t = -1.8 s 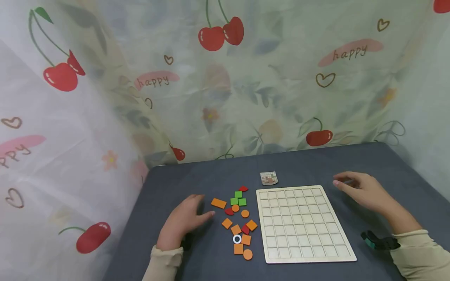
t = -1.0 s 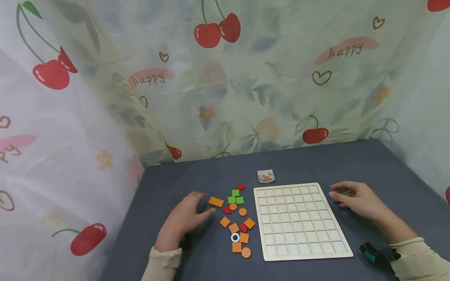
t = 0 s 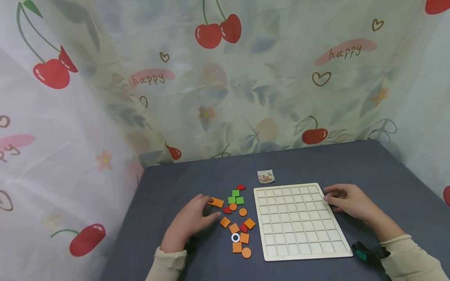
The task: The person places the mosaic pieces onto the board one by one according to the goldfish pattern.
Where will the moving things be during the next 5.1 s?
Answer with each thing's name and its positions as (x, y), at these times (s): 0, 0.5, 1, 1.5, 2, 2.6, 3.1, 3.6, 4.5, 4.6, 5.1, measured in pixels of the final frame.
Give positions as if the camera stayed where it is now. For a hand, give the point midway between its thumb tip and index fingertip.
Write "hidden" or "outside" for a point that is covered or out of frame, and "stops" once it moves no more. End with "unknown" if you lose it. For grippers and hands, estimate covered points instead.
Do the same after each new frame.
orange round mosaic piece: (233, 207) (233, 207) (233, 207) (233, 207) (234, 207) (237, 209) (238, 208) (238, 210) (252, 204) (257, 205) (265, 209)
left hand: (218, 206) (220, 208) (226, 206) (234, 206) (235, 206) (239, 206) (240, 205) (240, 208) (254, 203) (258, 203) (265, 206)

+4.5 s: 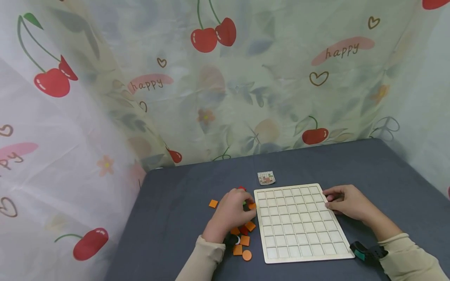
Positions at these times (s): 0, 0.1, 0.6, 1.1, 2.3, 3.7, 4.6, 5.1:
orange round mosaic piece: (252, 206) (257, 207) (265, 211) stops
orange round mosaic piece: (244, 214) (244, 214) (244, 214) (244, 214) (244, 214) (247, 212) (266, 228) (268, 230)
left hand: (254, 205) (258, 205) (265, 208) (265, 208) (245, 212) (250, 211) (266, 226) (267, 228)

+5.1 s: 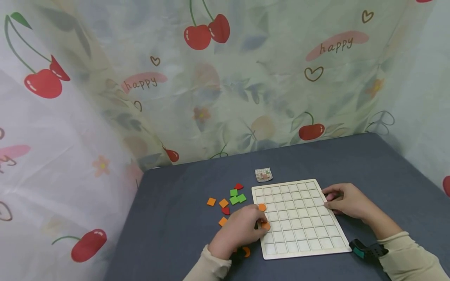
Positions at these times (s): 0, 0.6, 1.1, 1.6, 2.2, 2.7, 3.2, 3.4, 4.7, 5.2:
orange round mosaic piece: (246, 251) (246, 251) (246, 251) (245, 251) (246, 251) (261, 238) (276, 234) stops
left hand: (265, 225) (261, 219) (251, 232) (250, 248) (248, 250) (263, 237) (277, 232) (278, 233) (278, 232) (242, 205)

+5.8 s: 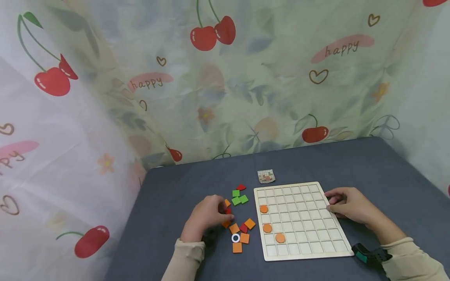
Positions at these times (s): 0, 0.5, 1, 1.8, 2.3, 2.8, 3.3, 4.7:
red quarter-circle mosaic piece: (229, 211) (229, 211) (230, 211) (232, 210) (260, 213) (287, 227) (293, 234) (292, 236)
left hand: (230, 213) (231, 211) (232, 211) (234, 210) (260, 214) (284, 227) (289, 233) (287, 235)

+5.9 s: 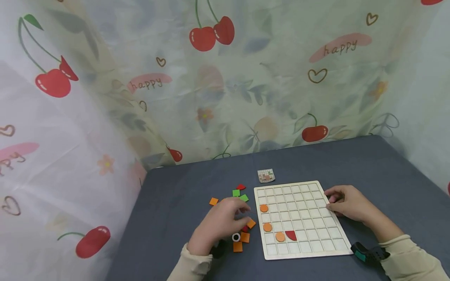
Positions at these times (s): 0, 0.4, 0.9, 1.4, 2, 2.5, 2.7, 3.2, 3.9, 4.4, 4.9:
black-and-white eye mosaic piece: (236, 237) (236, 237) (236, 237) (237, 237) (237, 237) (236, 238) (236, 234) (254, 222) (285, 220) (286, 222) (285, 225)
left hand: (251, 214) (237, 224) (238, 235) (238, 235) (238, 236) (238, 236) (238, 233) (255, 222) (284, 220) stops

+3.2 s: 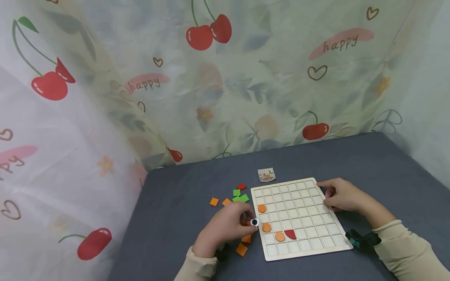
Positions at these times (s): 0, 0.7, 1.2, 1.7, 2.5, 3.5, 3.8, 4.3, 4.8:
black-and-white eye mosaic piece: (255, 222) (286, 220) (286, 222) stops
left hand: (255, 222) (285, 220) (286, 221) (285, 221) (279, 213) (229, 197) (229, 201) stops

